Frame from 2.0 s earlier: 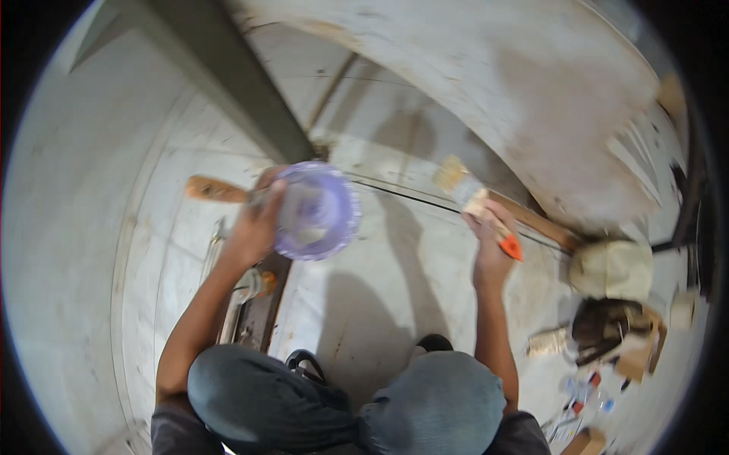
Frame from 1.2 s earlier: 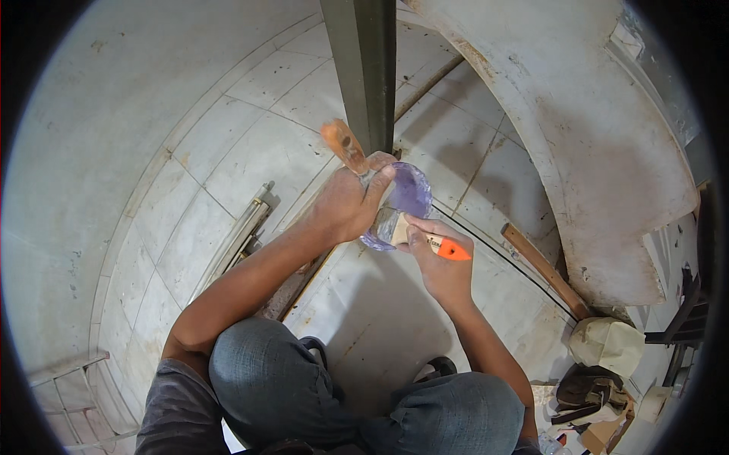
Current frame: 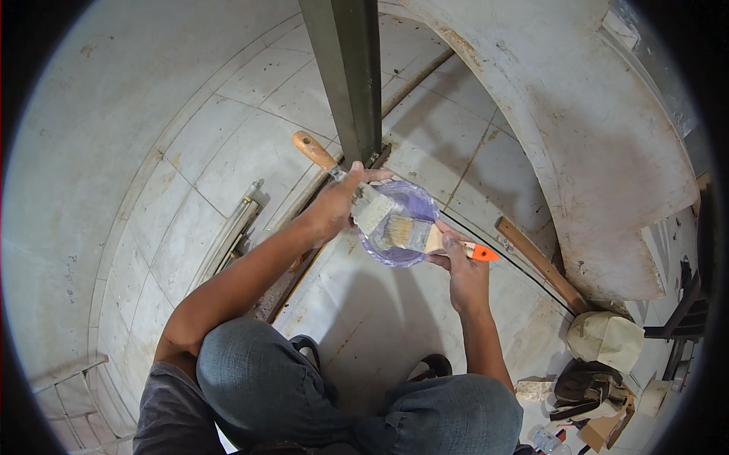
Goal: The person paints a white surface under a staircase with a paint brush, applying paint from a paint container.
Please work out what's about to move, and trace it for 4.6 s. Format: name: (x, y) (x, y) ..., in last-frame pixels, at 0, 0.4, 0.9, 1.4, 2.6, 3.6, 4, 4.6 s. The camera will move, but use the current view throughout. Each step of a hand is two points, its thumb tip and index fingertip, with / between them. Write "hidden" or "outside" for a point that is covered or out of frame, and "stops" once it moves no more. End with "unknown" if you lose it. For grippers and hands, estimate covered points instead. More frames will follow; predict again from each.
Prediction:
paint brush with orange-tipped handle: (439, 240) (470, 238) (451, 222) (436, 221) (414, 220) (462, 241) (547, 253) (570, 225)
purple plastic paint container: (399, 223) (436, 217) (403, 217) (394, 229) (401, 206) (400, 208) (373, 213) (356, 207)
putty knife with wooden handle: (339, 175) (339, 176) (355, 178) (375, 181) (373, 165) (372, 170) (349, 173) (336, 170)
left hand: (357, 160)/(391, 181) (361, 170)/(379, 179) (369, 168)/(393, 200) (391, 187)/(398, 210) (387, 181)/(377, 191) (385, 185)/(381, 201) (362, 188)/(352, 198) (344, 186)/(335, 198)
right hand: (447, 233)/(436, 223) (485, 234)/(473, 224) (461, 213)/(447, 205) (440, 220)/(429, 207) (420, 207)/(415, 201) (483, 242)/(465, 235) (558, 272)/(554, 250) (554, 236)/(572, 227)

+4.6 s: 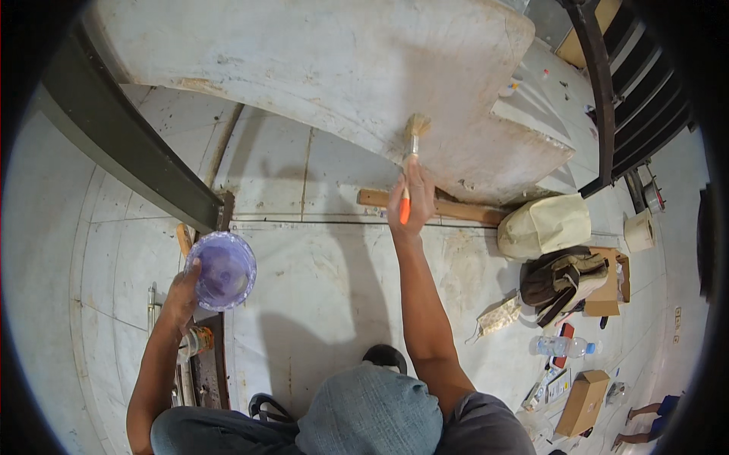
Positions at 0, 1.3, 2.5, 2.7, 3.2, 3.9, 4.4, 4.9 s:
paint brush with orange-tipped handle: (412, 163) (389, 210) (435, 147) (439, 165) (414, 176) (425, 170) (536, 113) (490, 132)
purple plastic paint container: (220, 271) (214, 270) (217, 262) (213, 262) (209, 262) (208, 260) (204, 263) (207, 255)
putty knife with wooden handle: (187, 250) (178, 246) (181, 240) (176, 240) (169, 240) (171, 236) (167, 241) (168, 235)
left hand: (195, 262)/(204, 272) (189, 258)/(203, 269) (191, 252)/(206, 260) (185, 251)/(204, 257) (183, 252)/(201, 260) (181, 252)/(196, 258) stops
right hand: (405, 182)/(414, 164) (388, 220)/(392, 202) (422, 163)/(429, 148) (440, 175)/(449, 158) (417, 186)/(416, 176) (426, 176)/(435, 153) (524, 128)/(540, 106) (495, 148)/(488, 126)

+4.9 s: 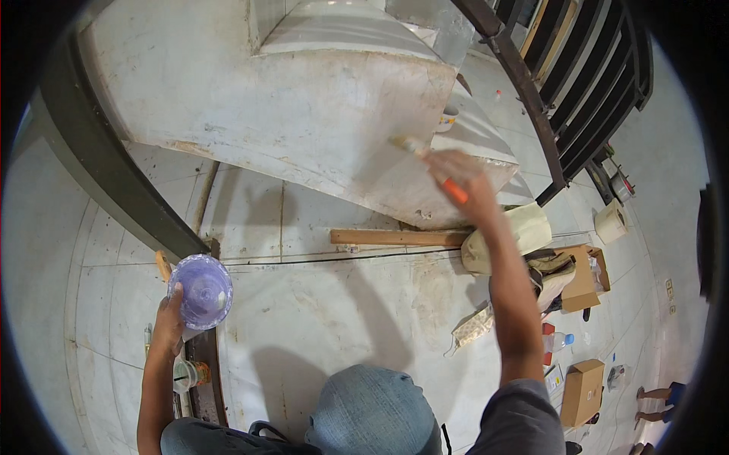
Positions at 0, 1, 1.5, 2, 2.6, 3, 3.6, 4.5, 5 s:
paint brush with orange-tipped handle: (431, 163) (459, 112) (476, 126) (466, 172) (432, 211) (364, 230) (383, 216) (399, 217) (458, 239)
purple plastic paint container: (200, 291) (206, 292) (211, 294) (209, 296) (198, 299) (202, 301) (198, 301) (199, 304) (197, 308)
right hand: (437, 176)/(428, 158) (458, 115)/(452, 98) (480, 140)/(479, 120) (474, 173)/(472, 160) (436, 214)/(437, 203) (363, 236)/(360, 227) (375, 219)/(388, 208) (390, 222)/(393, 212) (453, 241)/(454, 236)

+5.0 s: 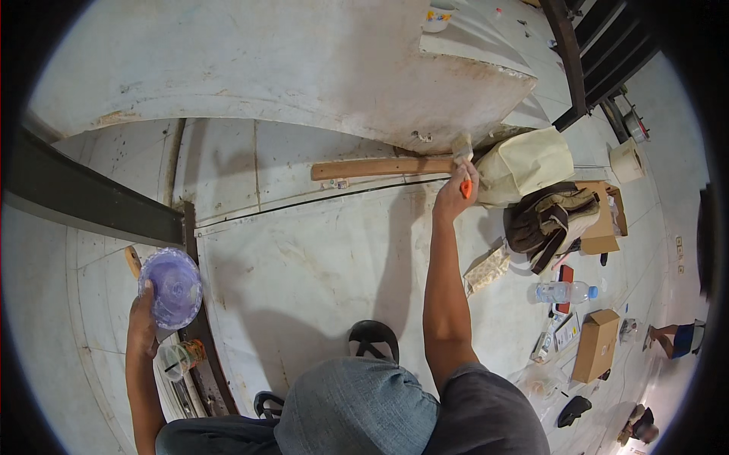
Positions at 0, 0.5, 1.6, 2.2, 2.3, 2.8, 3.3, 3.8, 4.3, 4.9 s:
paint brush with orange-tipped handle: (465, 165) (431, 162) (232, 37) hidden (115, 0) (79, 271) (44, 370) hidden hidden (36, 322)
purple plastic paint container: (171, 289) (173, 284) (191, 260) (190, 253) (192, 251) (146, 265) (103, 353) outside hidden hidden
putty knife with wooden handle: (136, 268) (135, 265) (150, 248) (149, 238) (152, 232) (114, 256) (92, 352) outside hidden hidden
left hand: (147, 279)/(166, 283) (147, 275)/(168, 278) (159, 261)/(183, 264) (160, 253)/(186, 258) (162, 249)/(189, 259) (121, 268)/(149, 272) (87, 361)/(120, 363) outside unknown
right hand: (459, 167)/(460, 160) (423, 168)/(423, 158) (239, 55)/(228, 40) unknown

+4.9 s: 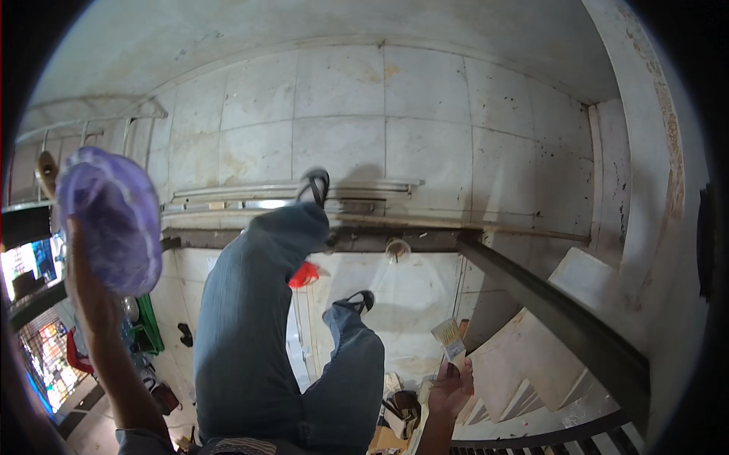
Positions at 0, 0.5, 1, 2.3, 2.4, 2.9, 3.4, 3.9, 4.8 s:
paint brush with orange-tipped handle: (458, 357) (477, 260) (476, 92) (481, 110) (479, 110) (489, 122) (482, 114) (480, 123) (472, 123)
purple plastic paint container: (109, 222) (315, 44) (418, 47) (483, 99) (481, 99) (480, 107) (483, 107) (475, 115) (468, 113)
putty knife with wooden handle: (50, 185) (289, 16) (410, 25) (501, 89) (501, 89) (502, 95) (505, 96) (498, 110) (493, 112)
left hand: (76, 226)/(90, 204) (298, 19)/(296, 36) (416, 27)/(400, 40) (495, 92)/(483, 88) (495, 92)/(484, 90) (493, 97)/(475, 95) (497, 98)/(486, 99) (488, 111)/(482, 107) (482, 109)/(477, 105)
right hand: (468, 369)/(467, 359) (490, 271)/(483, 266) (495, 96)/(488, 102) (490, 113)/(485, 110) (489, 113)/(484, 110) (500, 129)/(497, 125) (484, 115)/(484, 112) (482, 125)/(480, 126) (481, 125)/(477, 122)

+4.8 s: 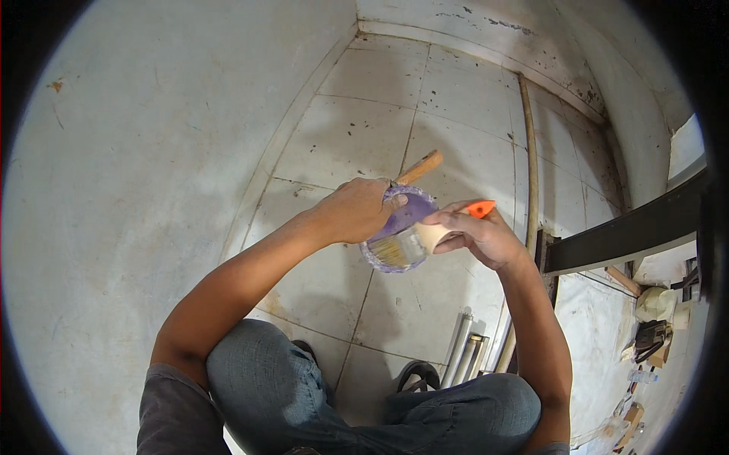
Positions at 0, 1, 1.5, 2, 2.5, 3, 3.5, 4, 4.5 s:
paint brush with orange-tipped handle: (431, 234) (419, 232) (431, 255) (443, 243) (499, 185) (657, 177) hidden hidden hidden
purple plastic paint container: (399, 229) (396, 219) (400, 253) (405, 249) (399, 215) (392, 196) (374, 186) (320, 97) (304, 132)
putty knife with wooden handle: (406, 177) (394, 166) (398, 205) (396, 206) (382, 179) (374, 165) (356, 151) (294, 60) (279, 105)
left hand: (400, 201)/(382, 203) (397, 184)/(379, 196) (398, 222)/(379, 242) (397, 225)/(386, 248) (383, 196)/(384, 215) (375, 176)/(376, 198) (357, 167)/(363, 180) (307, 68)/(299, 94) (283, 117)/(282, 133)
right hand: (442, 219)/(429, 221) (439, 216)/(422, 217) (447, 237)/(432, 240) (464, 229)/(447, 233) (518, 193)/(493, 173) (668, 207)/(660, 175) unknown

